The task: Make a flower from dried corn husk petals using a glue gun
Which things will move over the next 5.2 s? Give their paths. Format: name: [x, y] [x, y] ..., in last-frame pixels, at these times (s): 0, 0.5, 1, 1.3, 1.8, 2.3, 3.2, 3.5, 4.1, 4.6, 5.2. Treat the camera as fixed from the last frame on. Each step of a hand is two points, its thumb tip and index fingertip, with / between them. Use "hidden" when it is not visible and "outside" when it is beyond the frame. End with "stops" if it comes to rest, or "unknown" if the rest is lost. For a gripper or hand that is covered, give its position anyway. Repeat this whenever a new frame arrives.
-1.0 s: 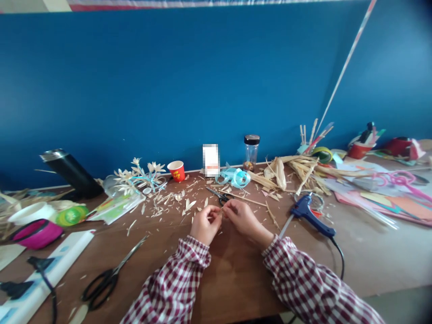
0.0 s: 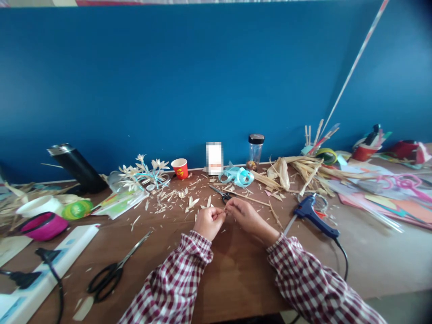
left hand: [226, 213]/[227, 219] [227, 215]/[231, 214] [227, 220]/[233, 211] [229, 219]/[234, 209] [228, 213]/[228, 211] [226, 218]/[229, 222] [229, 216]/[230, 211] [228, 215]/[229, 220] [221, 210]/[222, 216] [222, 210]/[223, 214] [222, 206]/[224, 209]
right hand: [229, 207]/[228, 211] [234, 201]/[232, 203] [236, 199]/[234, 200] [237, 198]/[234, 199] [232, 202]/[229, 204] [230, 205]/[229, 204] [235, 198]/[236, 198] [233, 199]/[233, 200] [245, 196]/[239, 190] [229, 209]/[220, 210] [232, 204]/[230, 205]

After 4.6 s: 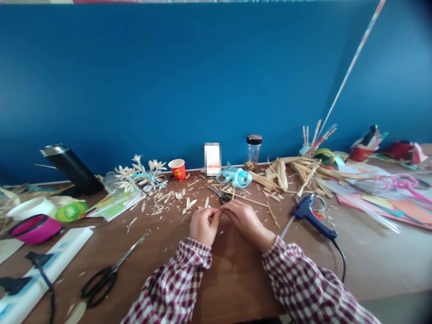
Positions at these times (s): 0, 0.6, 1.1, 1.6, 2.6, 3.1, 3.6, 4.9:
right hand: [227, 211]/[218, 211] [229, 205]/[228, 207] [224, 210]/[223, 214] [226, 207]/[224, 207] [226, 207]/[224, 210] [228, 207]/[226, 210] [229, 204]/[229, 216] [225, 210]/[224, 215]

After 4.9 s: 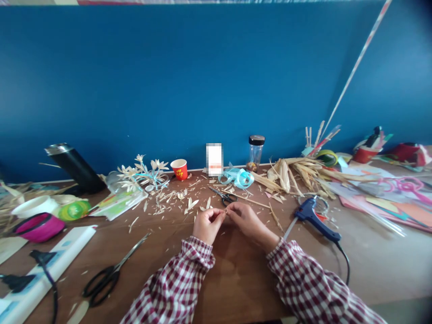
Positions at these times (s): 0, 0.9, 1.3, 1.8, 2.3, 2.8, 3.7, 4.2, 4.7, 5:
right hand: [227, 211]/[226, 215] [227, 212]/[225, 216] [228, 212]/[226, 214] [227, 209]/[229, 220] [226, 214]/[228, 217] [227, 213]/[227, 216] [229, 216]/[226, 217] [229, 212]/[228, 215] [230, 208]/[228, 209] [245, 194]/[244, 198]

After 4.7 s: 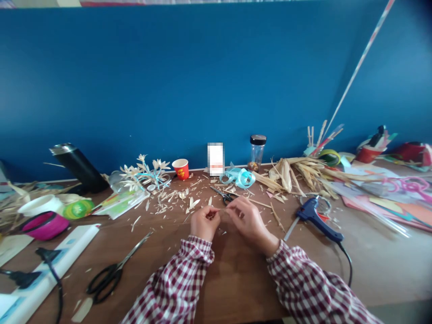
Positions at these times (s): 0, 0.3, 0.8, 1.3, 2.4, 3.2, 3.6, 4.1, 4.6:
left hand: [220, 214]/[221, 214] [224, 211]/[224, 212] [226, 215]/[227, 217] [225, 215]/[227, 217] [227, 211]/[227, 214] [228, 219]/[226, 224] [227, 215]/[226, 217] [228, 215]/[225, 218] [226, 215]/[222, 215]
right hand: [231, 208]/[230, 208] [247, 193]/[246, 197] [229, 211]/[229, 213] [229, 213]/[228, 215] [229, 209]/[228, 211] [229, 218]/[229, 220] stops

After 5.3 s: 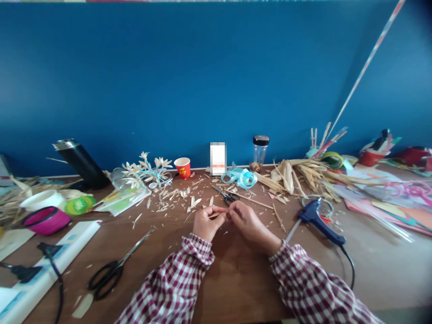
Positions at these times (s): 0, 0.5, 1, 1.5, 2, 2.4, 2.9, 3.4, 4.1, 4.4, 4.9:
right hand: [231, 211]/[230, 215] [231, 215]/[230, 217] [232, 214]/[229, 214] [233, 210]/[229, 206] [237, 203]/[238, 209] [239, 206]/[235, 203] [230, 213]/[225, 212] [231, 212]/[228, 216] [231, 213]/[227, 215] [230, 214]/[228, 217] [232, 213]/[230, 217]

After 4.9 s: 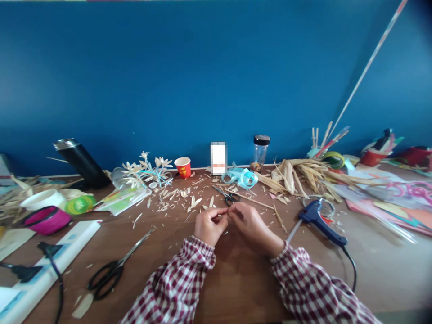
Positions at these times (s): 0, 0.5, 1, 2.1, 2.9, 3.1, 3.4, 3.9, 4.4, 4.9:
left hand: [226, 216]/[229, 211] [225, 218]/[227, 215] [224, 213]/[228, 211] [224, 214]/[228, 209] [223, 216]/[225, 218] [218, 208]/[220, 201] [221, 210]/[225, 203] [220, 209]/[222, 210] [224, 214]/[228, 215] [224, 212]/[227, 216]
right hand: [232, 213]/[231, 217] [233, 212]/[232, 216] [233, 209]/[233, 215] [231, 210]/[231, 215] [231, 211]/[231, 216] [232, 208]/[234, 213] [232, 207]/[234, 213] [240, 200]/[245, 215] [235, 202]/[239, 221] [233, 206]/[233, 215]

